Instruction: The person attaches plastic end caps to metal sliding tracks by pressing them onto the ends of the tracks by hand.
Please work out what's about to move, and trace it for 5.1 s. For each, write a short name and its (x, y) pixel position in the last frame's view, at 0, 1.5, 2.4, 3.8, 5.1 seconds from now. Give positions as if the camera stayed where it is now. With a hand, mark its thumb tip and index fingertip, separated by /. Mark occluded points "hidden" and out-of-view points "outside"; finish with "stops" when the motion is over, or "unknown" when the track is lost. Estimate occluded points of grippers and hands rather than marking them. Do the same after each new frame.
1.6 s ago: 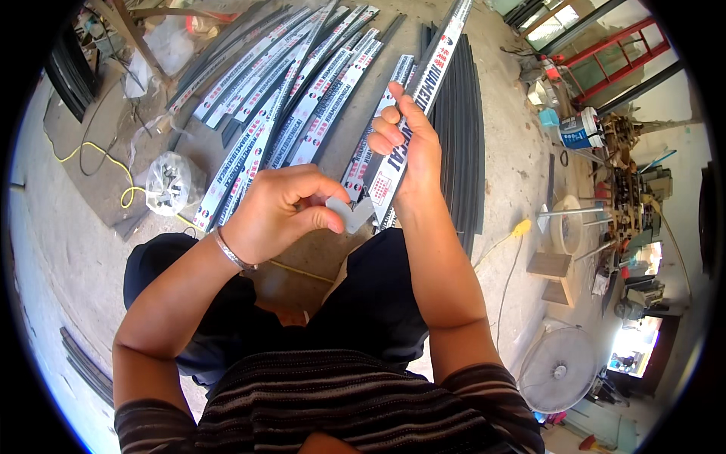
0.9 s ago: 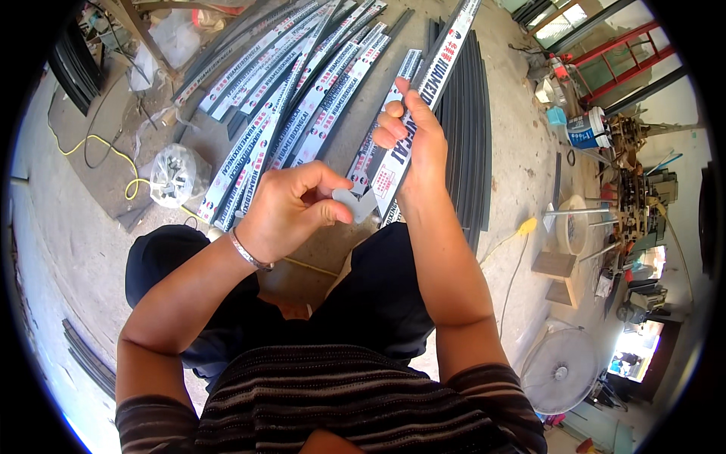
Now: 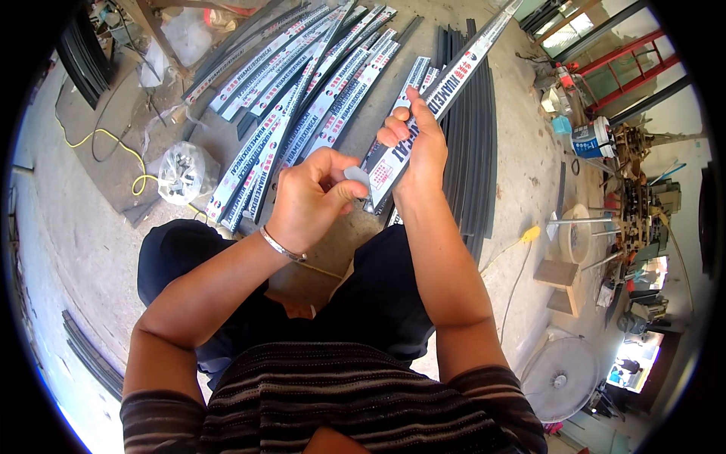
dark metal track with printed white film: (381, 77) (381, 77) (363, 71) (444, 79) (414, 76)
gray L-shaped plastic end cap: hidden hidden (170, 156) (360, 203) (344, 219)
left hand: (365, 182)/(354, 167) (140, 172)/(142, 166) (172, 151)/(169, 157) (365, 199)/(357, 218) (356, 221)/(350, 221)
right hand: (421, 99)/(411, 87) (334, 173)/(334, 174) (380, 120)/(379, 129) (405, 75)/(397, 83) (389, 83)/(380, 92)

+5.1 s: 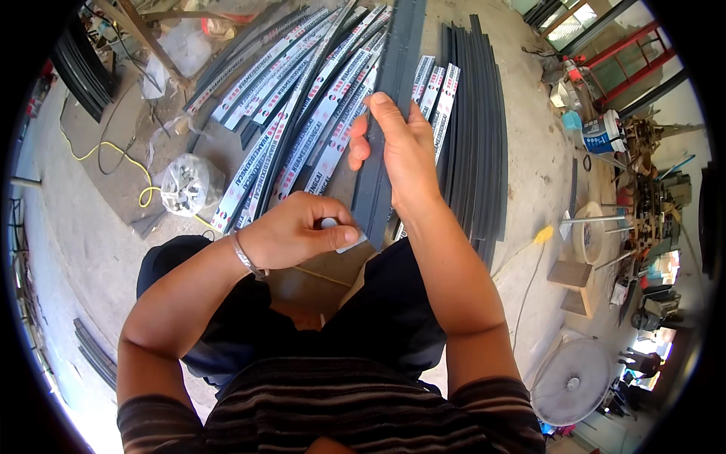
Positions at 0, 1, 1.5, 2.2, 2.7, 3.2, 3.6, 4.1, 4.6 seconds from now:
dark metal track with printed white film: (394, 91) (407, 95) (403, 92) (416, 90) (412, 84) (431, 26) (302, 67) (175, 56) (564, 31)
gray L-shaped plastic end cap: (344, 237) (356, 233) (352, 228) (347, 206) (346, 198) (142, 229) (45, 253) hidden hidden
left hand: (355, 239)/(350, 239) (356, 255)/(349, 224) (357, 248)/(347, 219) (358, 225)/(336, 193) (365, 215)/(336, 188) (381, 103)/(358, 33) (103, 183)/(88, 165) unknown
right hand: (383, 91)/(375, 100) (397, 92)/(383, 102) (393, 93)/(382, 107) (402, 94)/(393, 104) (397, 95)/(388, 107) (299, 149)/(305, 135) (468, 96)/(538, 72) (475, 95)/(507, 79) (467, 79)/(486, 71)

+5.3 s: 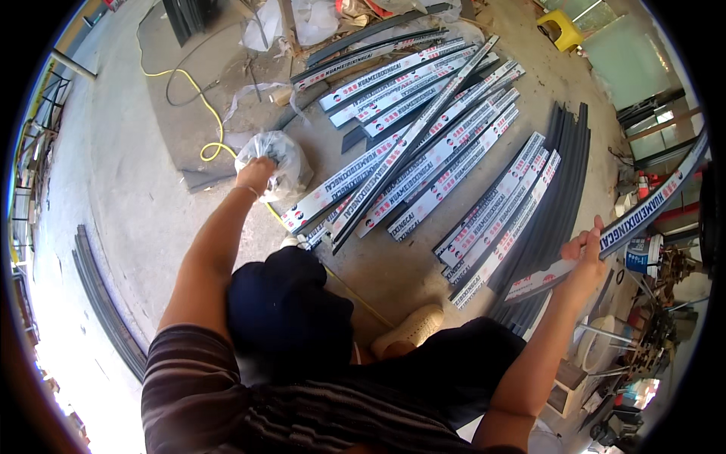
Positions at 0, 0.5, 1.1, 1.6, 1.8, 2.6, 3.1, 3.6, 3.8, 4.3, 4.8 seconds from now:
dark metal track with printed white film: (641, 216) (617, 226) (612, 245) (604, 248) (604, 250) (603, 252) (596, 242) (615, 237) (618, 236) (607, 247) (616, 255)
gray L-shaped plastic end cap: hidden (429, 235) (500, 317) (484, 321) (483, 324) (482, 333) (469, 331) (478, 328) (479, 324) (472, 328) (471, 328)
left hand: (267, 174)/(275, 167) (425, 239)/(428, 217) (507, 327)/(498, 315) (495, 330)/(482, 323) (492, 333)/(481, 326) (493, 345)/(480, 340) (477, 348)/(470, 336) (484, 348)/(475, 337) (486, 344)/(476, 333) (483, 348)/(477, 337) (479, 344)/(472, 335)
right hand: (600, 229)/(600, 217) (608, 225)/(593, 199) (618, 239)/(606, 215) (610, 241)/(601, 219) (607, 242)/(601, 221) (608, 247)/(603, 226) (599, 244)/(590, 219) (599, 247)/(590, 215) (601, 246)/(591, 215) (602, 248)/(592, 220) (611, 257)/(606, 229)

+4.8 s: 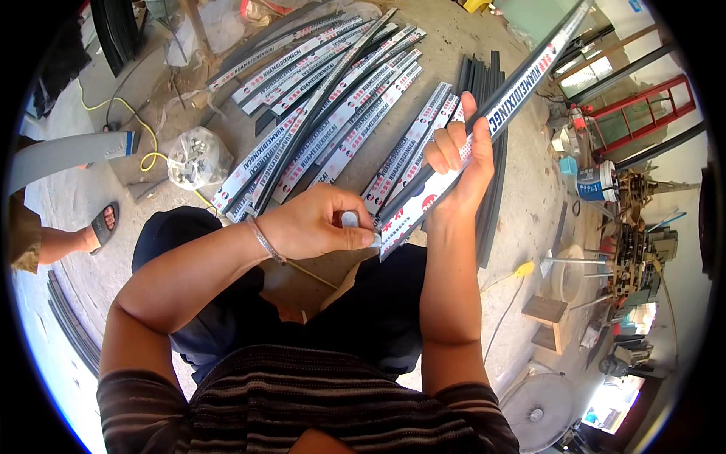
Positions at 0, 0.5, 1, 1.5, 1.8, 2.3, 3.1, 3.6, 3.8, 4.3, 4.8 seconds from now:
dark metal track with printed white film: (496, 119) (498, 119) (509, 98) (520, 93) (492, 105) (485, 102) (476, 104) (467, 102) (467, 102) (472, 107) (447, 109)
gray L-shaped plastic end cap: (358, 227) (356, 230) (360, 235) (365, 209) (351, 199) (348, 201) (347, 203) (344, 207) (339, 204) (366, 212) (370, 226)
left hand: (371, 240)/(365, 237) (373, 246)/(367, 240) (372, 248)/(367, 242) (376, 221)/(370, 215) (369, 212)/(362, 209) (368, 210)/(359, 208) (360, 210)/(352, 207) (357, 214)/(349, 210) (356, 215)/(348, 211) (358, 221)/(366, 189) (362, 242)/(362, 215)
right hand: (490, 123)/(471, 98) (495, 127)/(474, 95) (483, 132)/(461, 101) (495, 109)/(482, 91) (466, 122)/(439, 118) (462, 115)/(434, 117) (456, 114)/(424, 117) (447, 116)/(417, 118) (441, 118)/(411, 121) (458, 111)/(435, 114) (433, 118)/(415, 127)

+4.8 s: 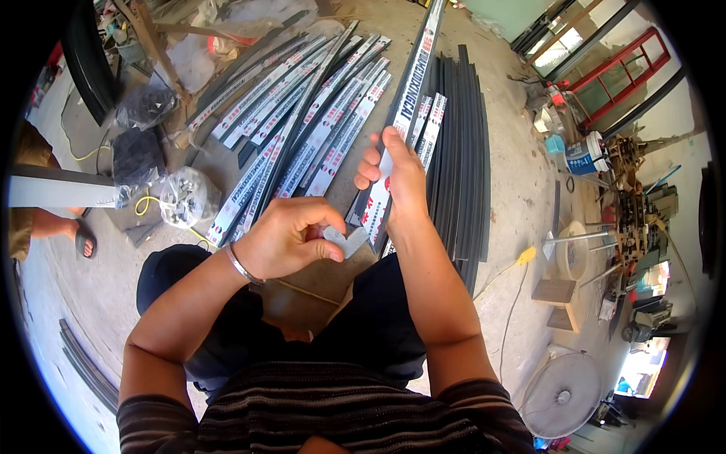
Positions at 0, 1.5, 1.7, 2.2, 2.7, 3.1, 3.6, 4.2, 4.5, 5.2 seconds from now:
dark metal track with printed white film: (405, 113) (421, 111) (402, 111) (395, 108) (394, 114) (404, 107) (403, 105) (391, 106) (437, 119) (476, 135)
gray L-shaped plastic end cap: (346, 241) (343, 221) (330, 229) (326, 231) (337, 232) (349, 222) (348, 220) (341, 217) (411, 217) (476, 207)
left hand: (340, 257)/(337, 232) (348, 231)/(333, 211) (340, 241)/(327, 219) (346, 245)/(347, 176) (353, 244)/(353, 176) (358, 240)/(351, 192) (360, 236)/(345, 202) (364, 233)/(349, 182) (290, 276)/(320, 227) unknown
right hand: (392, 125)/(377, 137) (401, 122)/(385, 131) (384, 123)/(371, 134) (376, 126)/(366, 136) (377, 128)/(364, 137) (391, 120)/(376, 129) (390, 120)/(375, 130) (379, 121)/(366, 131) (430, 129)/(416, 140) (483, 138)/(472, 140)

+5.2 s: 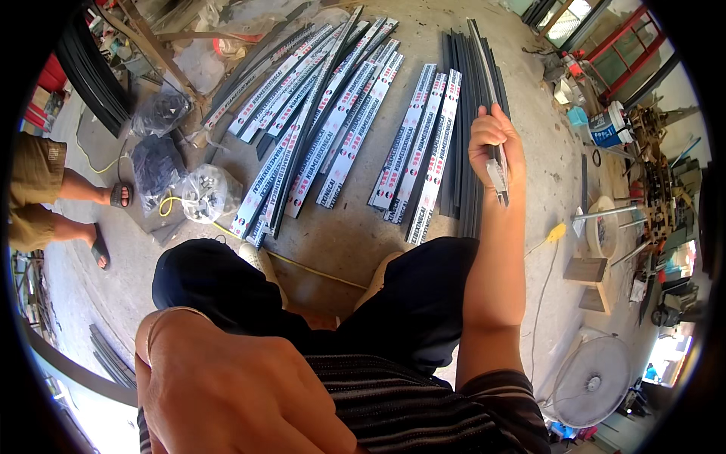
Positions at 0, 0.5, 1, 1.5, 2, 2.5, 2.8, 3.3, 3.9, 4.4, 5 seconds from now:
dark metal track with printed white film: (489, 102) (486, 99) (449, 90) (433, 91) (427, 92) (432, 94) (430, 91) (429, 94) (428, 96) (419, 94) (422, 82)
gray L-shaped plastic end cap: (497, 177) (499, 185) (479, 185) (463, 179) (449, 182) (446, 183) (445, 183) (450, 183) (459, 182) (451, 189) hidden
right hand: (497, 105)/(486, 107) (490, 107)/(478, 109) (466, 107)/(459, 114) (449, 108)/(439, 115) (440, 113)/(427, 116) (439, 114)/(424, 116) (440, 113)/(426, 116) (442, 114)/(427, 117) (445, 113)/(429, 115) (435, 114)/(421, 116) (465, 124)/(437, 120)

